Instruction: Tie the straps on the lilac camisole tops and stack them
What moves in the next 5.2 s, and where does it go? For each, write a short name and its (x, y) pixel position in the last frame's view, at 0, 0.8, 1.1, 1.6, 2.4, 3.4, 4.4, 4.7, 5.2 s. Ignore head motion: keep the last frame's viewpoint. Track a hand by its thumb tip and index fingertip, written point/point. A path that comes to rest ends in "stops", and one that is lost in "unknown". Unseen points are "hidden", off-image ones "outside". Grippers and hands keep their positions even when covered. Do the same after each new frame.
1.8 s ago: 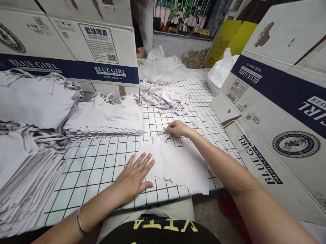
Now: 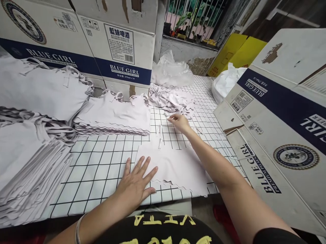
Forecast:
lilac camisole top: (173, 167) (170, 167) (178, 167) (177, 171) (182, 174) (172, 171) (172, 173) stops
left hand: (154, 187)/(158, 168) (208, 229)/(214, 202) (209, 152)/(222, 168) (209, 155)/(222, 163) (212, 140)/(221, 155) (191, 165)/(189, 166) (194, 167)/(189, 170) stops
right hand: (168, 119)/(171, 119) (200, 120)/(201, 120) (224, 165)/(228, 167) (220, 195)/(206, 176) (202, 188)/(196, 184) (198, 161)/(201, 156) (193, 161)/(199, 157) (196, 164)/(201, 160) (195, 164)/(199, 161)

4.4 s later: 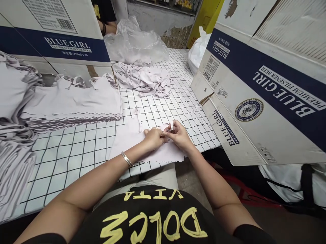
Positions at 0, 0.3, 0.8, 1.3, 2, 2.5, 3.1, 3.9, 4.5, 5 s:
lilac camisole top: (148, 148) (147, 147) (147, 148) (147, 148) (146, 150) (149, 149) (149, 142) (70, 64) (91, 99) (69, 97)
left hand: (169, 139)/(165, 142) (168, 139)/(164, 142) (168, 137)/(163, 141) (167, 137)/(163, 141) (166, 137)/(161, 141) (166, 141)/(161, 141) (118, 145)/(112, 148) (26, 61)/(26, 59) (54, 97)/(60, 101) (132, 99)/(134, 102)
right hand: (165, 132)/(171, 128) (169, 135)/(174, 131) (168, 135)/(172, 132) (168, 134)/(171, 133) (164, 133)/(170, 131) (167, 113)/(175, 110) (179, 147)/(187, 150) (109, 65)/(112, 65) (123, 94)/(126, 94) (157, 70)/(161, 73)

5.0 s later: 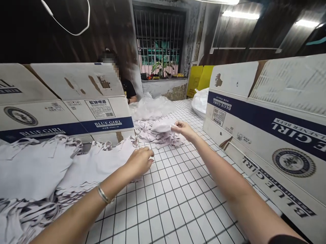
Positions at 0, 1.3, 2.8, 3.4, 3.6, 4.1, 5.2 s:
lilac camisole top: (163, 130) (193, 197) (194, 193) (218, 182) (225, 177) (211, 155) (192, 163)
left hand: (153, 161)/(155, 162) (194, 185)/(192, 185) (198, 178)/(189, 172) (202, 181)/(195, 178) (194, 165)/(192, 163) (185, 136)/(179, 138) (202, 139)/(199, 123)
right hand: (171, 130)/(175, 130) (204, 187)/(207, 186) (200, 175)/(198, 177) (235, 151)/(229, 153) (251, 145)/(244, 142) (222, 132)/(223, 131) (192, 165)/(202, 147)

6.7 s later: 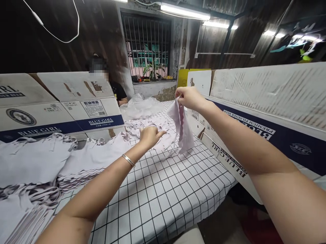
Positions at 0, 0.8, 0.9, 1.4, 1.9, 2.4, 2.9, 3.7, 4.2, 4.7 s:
lilac camisole top: (181, 130) (152, 131) (135, 133) (157, 139) (156, 126) (168, 178) (170, 190) (165, 193) (156, 201) (160, 198)
left hand: (168, 131)/(161, 137) (136, 120)/(134, 116) (135, 116)/(134, 112) (145, 112)/(148, 109) (133, 116)/(132, 113) (138, 201)/(141, 195) (135, 227)/(141, 220) (159, 212)/(160, 197) (146, 171)/(153, 173) (148, 165)/(153, 166)
right hand: (181, 100)/(176, 99) (200, 113)/(198, 109) (192, 111)/(192, 107) (153, 117)/(156, 117) (178, 122)/(182, 118) (204, 181)/(202, 180) (209, 193)/(209, 186) (137, 147)/(139, 147) (153, 185)/(151, 182) (150, 205)/(152, 206)

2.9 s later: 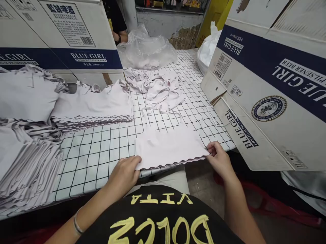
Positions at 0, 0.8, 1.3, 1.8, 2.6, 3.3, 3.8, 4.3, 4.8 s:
lilac camisole top: (170, 147) (165, 149) (156, 156) (161, 153) stops
left hand: (135, 169)/(140, 165) (157, 162)/(159, 151) (147, 127)/(155, 130) (151, 121)/(156, 124) (152, 137)/(147, 139) (156, 143)/(155, 144) (155, 142)/(154, 145) (155, 143)/(153, 145) (152, 141)/(152, 145)
right hand: (207, 155)/(209, 150) (139, 102)/(141, 102) (155, 142)/(153, 139) (150, 158)/(152, 158) (160, 131)/(156, 133) (161, 126)/(163, 126) (153, 139)/(159, 133) (153, 139)/(160, 134) (154, 138)/(163, 134)

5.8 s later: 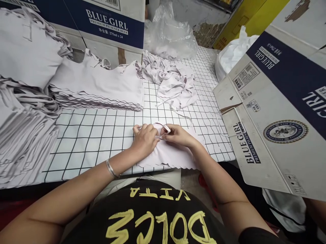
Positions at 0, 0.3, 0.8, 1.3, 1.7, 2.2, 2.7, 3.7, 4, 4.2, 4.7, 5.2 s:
lilac camisole top: (169, 150) (170, 150) (172, 148) (170, 146) (176, 154) (182, 157) (179, 154) (176, 152) (176, 151) (177, 152) (173, 151) (172, 151)
left hand: (159, 139)/(158, 138) (150, 173)/(157, 154) (167, 177)/(176, 161) (200, 176)/(200, 164) (191, 122)/(206, 133) (209, 133)/(210, 137) (203, 127)/(205, 130) (202, 124)/(206, 123) (202, 123)/(200, 129) (192, 142)/(186, 139) (183, 144)/(181, 144) (188, 143)/(184, 144)
right hand: (164, 138)/(164, 135) (159, 111)/(159, 111) (174, 101)/(179, 105) (190, 111)/(192, 108) (212, 156)/(206, 149) (207, 148)/(201, 152) (210, 181)/(205, 178) (204, 156)/(200, 155) (211, 156)/(206, 155) (211, 146)/(209, 143) (203, 137)/(206, 135) (193, 139)/(198, 135)

